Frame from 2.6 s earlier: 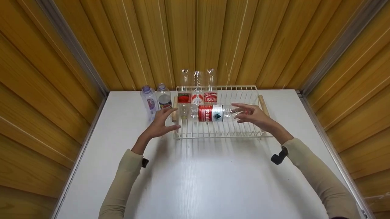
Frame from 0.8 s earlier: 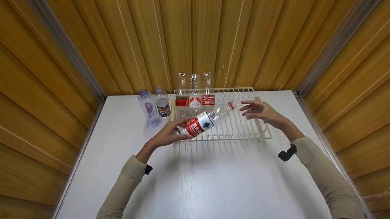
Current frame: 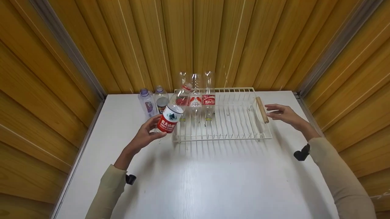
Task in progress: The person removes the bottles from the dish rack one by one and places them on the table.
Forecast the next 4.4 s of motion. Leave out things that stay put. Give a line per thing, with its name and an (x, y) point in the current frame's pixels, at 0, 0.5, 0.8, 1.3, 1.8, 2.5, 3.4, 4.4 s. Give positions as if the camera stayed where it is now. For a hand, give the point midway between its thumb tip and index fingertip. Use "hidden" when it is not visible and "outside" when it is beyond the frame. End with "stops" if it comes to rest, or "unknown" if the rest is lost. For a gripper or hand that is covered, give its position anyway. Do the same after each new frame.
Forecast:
Nongfu Spring bottle with red and white label: (174, 111) (148, 112) (142, 114) (129, 118) (132, 117) (136, 112) stops
left hand: (168, 125) (154, 127) (148, 129) (138, 131) (139, 127) (142, 123) (130, 131) (159, 132)

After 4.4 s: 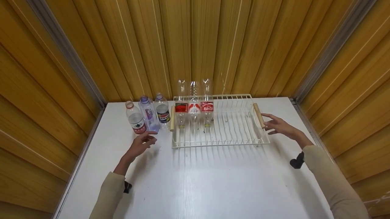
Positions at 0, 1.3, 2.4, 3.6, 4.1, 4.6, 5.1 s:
Coca-Cola bottle with yellow neck ring: (207, 104) (207, 104) (207, 104) (212, 102) (219, 99) (231, 97) (227, 99)
left hand: (159, 139) (177, 136) stops
right hand: (266, 120) (250, 110) (214, 110) (216, 109) (224, 106) (237, 105) (234, 109)

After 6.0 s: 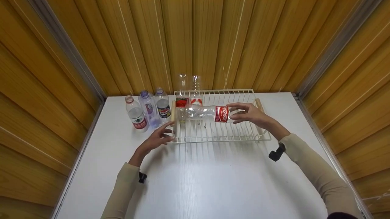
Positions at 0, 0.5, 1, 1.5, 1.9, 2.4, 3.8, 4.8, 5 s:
Coca-Cola bottle with yellow neck ring: (214, 114) (215, 120) (213, 126) (212, 130) (212, 132) (203, 129) (163, 106) (144, 112) (140, 114)
left hand: (177, 132) (174, 130) (185, 129) (198, 137) (197, 137) (189, 137) (163, 125) (154, 127) (151, 127)
right hand: (233, 114) (234, 118) (231, 122) (231, 126) (234, 123) (252, 114) (267, 116) stops

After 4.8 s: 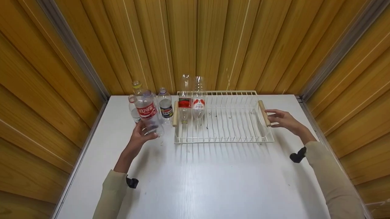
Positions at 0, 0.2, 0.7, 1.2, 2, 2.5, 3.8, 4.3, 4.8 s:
Coca-Cola bottle with yellow neck ring: (147, 112) (142, 113) (128, 120) (125, 122) (124, 120) (124, 118) stops
left hand: (156, 127) (154, 127) (141, 131) (133, 134) (130, 128) (131, 127) (131, 150) (163, 140) (178, 131)

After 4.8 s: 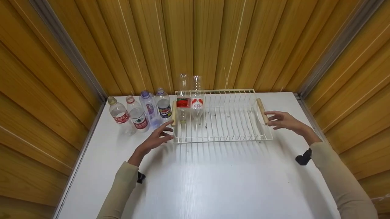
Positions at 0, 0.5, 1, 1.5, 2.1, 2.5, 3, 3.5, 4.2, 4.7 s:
ribbed clear bottle with white and red label: (197, 101) (197, 101) (197, 101) (197, 101) (197, 101) (197, 101) (197, 101) (199, 100) (208, 95) (220, 88)
right hand: (270, 120) (271, 111) (243, 109) (218, 110) (206, 109) (202, 109) (202, 108) (205, 106) (214, 103) (226, 98)

